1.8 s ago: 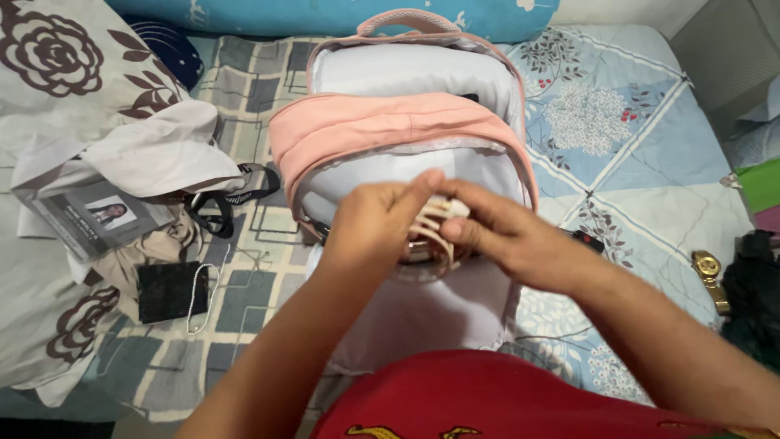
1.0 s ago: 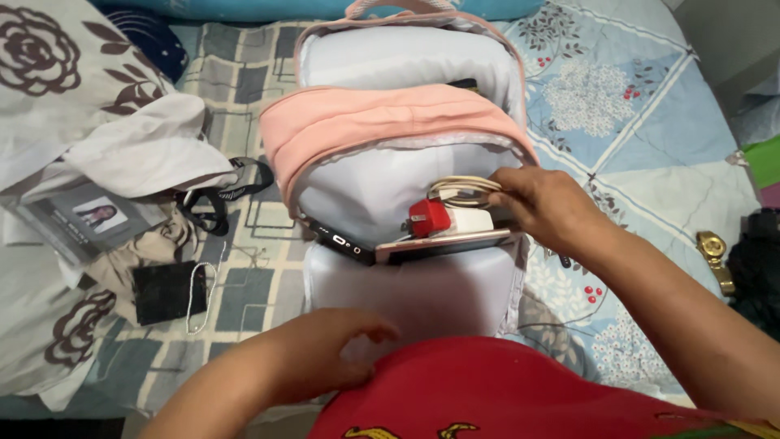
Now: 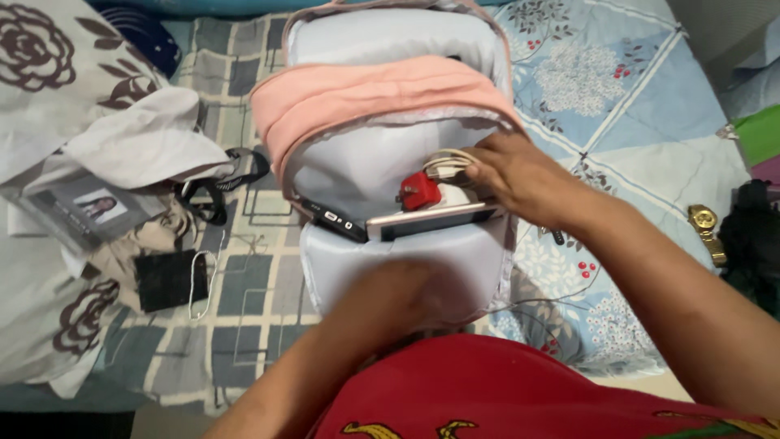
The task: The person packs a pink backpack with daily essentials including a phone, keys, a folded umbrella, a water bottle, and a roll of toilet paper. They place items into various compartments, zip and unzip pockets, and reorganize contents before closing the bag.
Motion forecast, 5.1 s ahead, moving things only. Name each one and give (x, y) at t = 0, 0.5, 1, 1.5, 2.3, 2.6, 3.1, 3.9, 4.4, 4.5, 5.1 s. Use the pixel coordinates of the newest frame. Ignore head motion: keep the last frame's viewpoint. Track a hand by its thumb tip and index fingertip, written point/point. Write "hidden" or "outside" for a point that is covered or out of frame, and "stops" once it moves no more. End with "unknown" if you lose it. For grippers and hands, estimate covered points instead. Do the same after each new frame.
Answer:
coiled white charging cable: (451, 166) (445, 158) (442, 136) hidden hidden hidden hidden hidden hidden hidden hidden
left hand: (432, 299)/(438, 278) (351, 292)/(354, 300) (336, 139)/(364, 140) (430, 166)/(414, 135) (416, 164)/(405, 134) (418, 169)/(416, 138) (439, 159)/(428, 123) (343, 108)/(345, 113) (243, 140)/(263, 143) (242, 152)/(264, 152) (309, 219)/(315, 231)
right hand: (467, 170)/(457, 150) (462, 167)/(467, 163) (457, 146)/(454, 134) (496, 136)/(489, 135) (521, 226)/(509, 220) (551, 213)/(544, 196) (560, 80)/(553, 74) (510, 163)/(530, 143) (370, 177)/(392, 154) (397, 167)/(418, 146) (448, 120)/(470, 107)

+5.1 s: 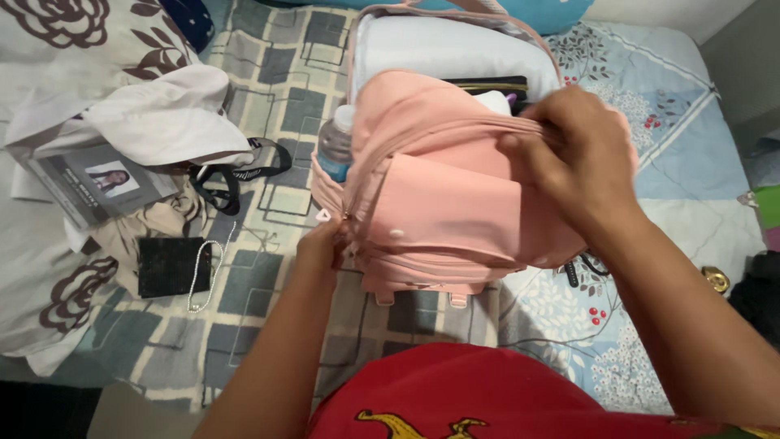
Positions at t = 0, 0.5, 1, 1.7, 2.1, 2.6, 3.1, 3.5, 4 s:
pink backpack: (457, 159) (468, 160) (453, 157) (458, 158) (449, 167) (445, 149) (451, 149) (445, 154) (446, 145)
left hand: (336, 218)/(339, 230) (346, 211)/(344, 205) (399, 225)/(388, 220) (390, 107)/(413, 128) (358, 217)/(330, 179) (431, 178)/(465, 115) (431, 167)/(465, 110) (435, 161)/(465, 104) (434, 195)/(471, 175)
right hand: (507, 141)/(529, 132) (632, 142)/(668, 110) (510, 178)/(506, 138) (649, 170)/(609, 157) (503, 246)/(542, 197) (498, 156)/(523, 110) (431, 280)/(433, 282) (476, 255)/(461, 265) (511, 179)/(483, 193)

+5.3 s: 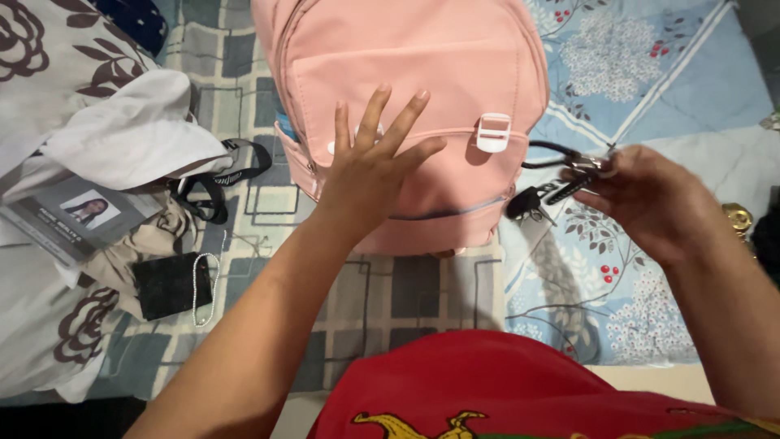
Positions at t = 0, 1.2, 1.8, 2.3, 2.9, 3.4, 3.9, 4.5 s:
pink backpack: (405, 116) (402, 117) (397, 115) (407, 116) (404, 115) (392, 137) (390, 136) (391, 126)
black key fob with strap: (558, 180) (523, 201) (435, 205) (442, 198) (422, 224) (407, 244) stops
bunch of metal keys: (560, 217) (560, 217) (560, 217) (560, 217) (560, 217) (517, 211) (511, 247) (453, 188)
left hand: (395, 167)/(437, 145) (384, 158)/(432, 148) (400, 204)/(417, 171) (424, 254)/(422, 238) (421, 231)/(425, 214) (388, 204)/(400, 177) (387, 198)/(399, 176) (410, 211)/(401, 179)
right hand: (627, 155)/(621, 164) (532, 125)/(516, 130) (460, 157)/(454, 154) (475, 137)/(467, 139) (491, 171)/(471, 159) (514, 221)/(527, 192) (520, 252)/(506, 230) (486, 173)/(435, 167)

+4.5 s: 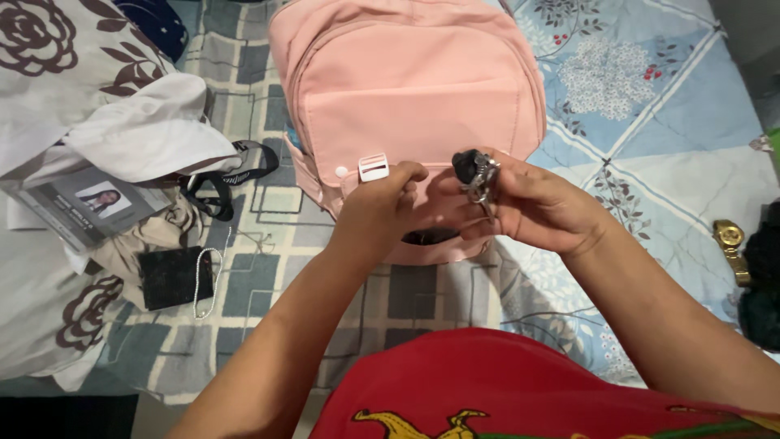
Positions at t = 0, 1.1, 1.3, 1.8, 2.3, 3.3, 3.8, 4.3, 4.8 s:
pink backpack: (412, 124) (412, 124) (413, 128) (392, 136) (387, 146) (413, 130) (423, 137) (416, 135) (415, 152)
gold wristwatch: (731, 244) (731, 244) (731, 244) (730, 228) (656, 230) (404, 234) (415, 242) (423, 249) hidden
left hand: (427, 207)/(419, 176) (402, 255)/(404, 255) (403, 256)/(406, 257) (409, 266)/(407, 246) (406, 270)/(405, 252) (399, 275)/(405, 253) (403, 266)/(394, 250) (368, 267)/(371, 257) (372, 272)/(375, 272)
right hand: (506, 167)/(454, 162) (450, 231)/(426, 226) (458, 228)/(446, 227) (678, 244)/(696, 238) (654, 256)/(677, 252) (409, 244)/(398, 221) (408, 262)/(384, 247) (482, 265)/(469, 264) (485, 280)/(483, 281)

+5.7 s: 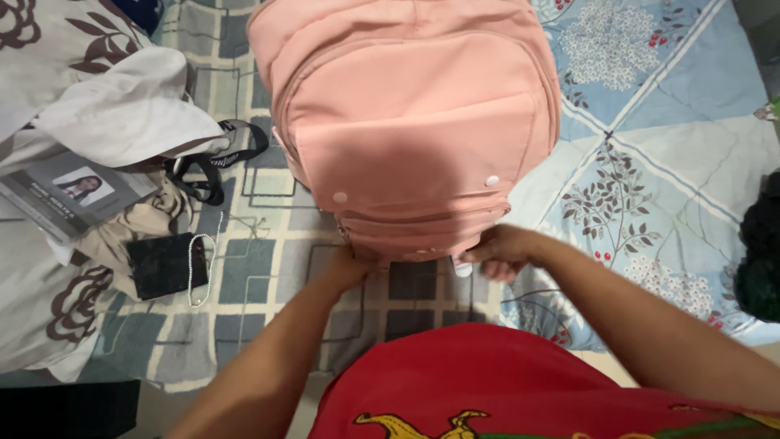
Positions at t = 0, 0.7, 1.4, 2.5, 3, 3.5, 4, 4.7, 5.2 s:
pink backpack: (408, 128) (411, 120) (415, 95) (421, 88) (411, 104) (420, 85) (407, 101) (402, 103) (419, 89)
dark folded umbrella: (759, 252) (759, 252) (759, 252) (759, 252) (759, 252) (759, 252) (759, 252) (759, 252) outside
left hand: (379, 262)/(374, 253) (356, 230)/(380, 235) (369, 180)/(365, 157) (296, 26)/(302, 29) (281, 136)/(277, 121) (369, 180)/(376, 179) (269, 27)/(320, 11) (441, 184)/(442, 158) (462, 151)/(455, 114)
right hand: (470, 257)/(475, 262) (475, 240)/(460, 244) (520, 169)/(517, 181) (550, 56)/(550, 45) (523, 83)/(516, 81) (558, 115)/(547, 146) (509, 130)/(515, 54) (575, 4)/(567, 18) (704, 282)/(712, 289)

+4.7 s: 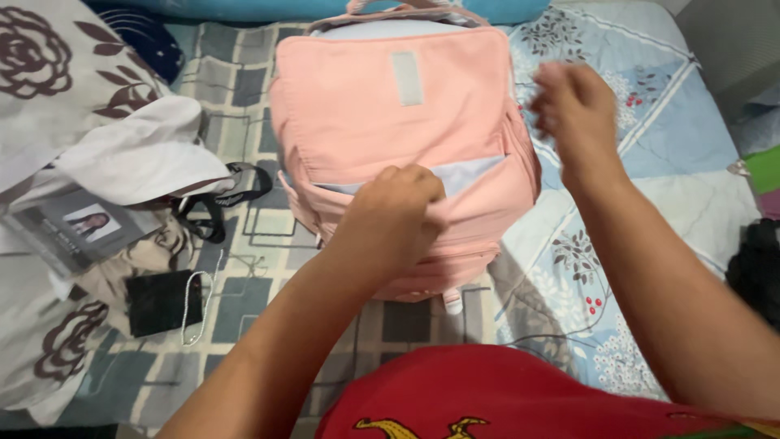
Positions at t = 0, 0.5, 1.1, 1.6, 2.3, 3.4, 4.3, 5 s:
pink backpack: (405, 156) (419, 145) (409, 145) (390, 156) (404, 166) (400, 159) stops
dark folded umbrella: (754, 268) outside (682, 133) (442, 76) (340, 141) (399, 183) (366, 220) hidden
left hand: (438, 224)/(439, 201) (456, 196)/(449, 165) (423, 201)/(425, 174) (414, 203)/(415, 198) (426, 225)/(437, 228) (416, 248)/(422, 239) (422, 266)/(425, 256) (374, 202)/(369, 190)
right hand: (547, 79)/(541, 90) (700, 325)/(710, 333) (628, 174)/(614, 175) (437, 142)/(425, 109) (420, 162)/(394, 95) (424, 211)/(424, 168) (386, 227)/(366, 219) (473, 63)/(492, 37)

